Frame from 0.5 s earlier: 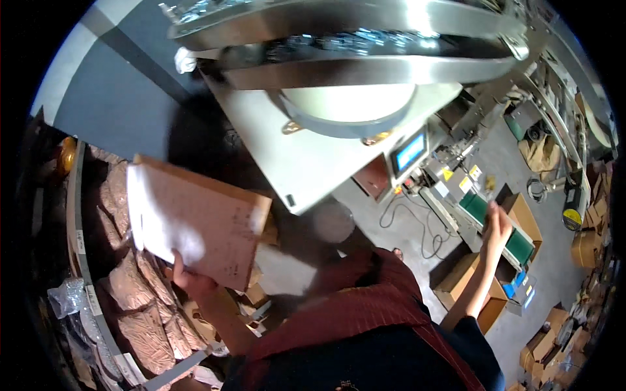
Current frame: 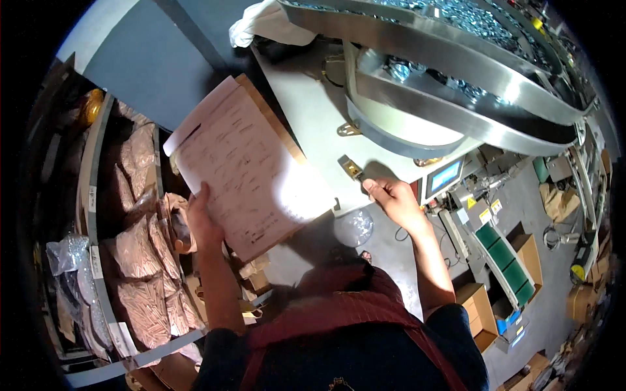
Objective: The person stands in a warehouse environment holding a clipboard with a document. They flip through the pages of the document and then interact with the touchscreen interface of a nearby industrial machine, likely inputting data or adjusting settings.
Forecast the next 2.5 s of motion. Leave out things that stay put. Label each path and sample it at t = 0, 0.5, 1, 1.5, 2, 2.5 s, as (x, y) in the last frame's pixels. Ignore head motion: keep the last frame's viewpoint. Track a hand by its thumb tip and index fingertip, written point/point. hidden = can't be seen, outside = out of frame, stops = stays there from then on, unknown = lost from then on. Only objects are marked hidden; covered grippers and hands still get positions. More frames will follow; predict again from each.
wooden clipboard with papers: (246, 168) (240, 106) (250, 86) (250, 86) (272, 42) outside
left hand: (202, 185)/(207, 180) (199, 114)/(203, 111) (224, 81)/(233, 79) (221, 78)/(232, 76) (237, 16)/(245, 8) (270, 21)/(280, 12)
right hand: (366, 186)/(371, 196) (419, 170)/(416, 191) (322, 152)/(318, 167) (280, 125)/(300, 116) (272, 64)/(292, 62) outside

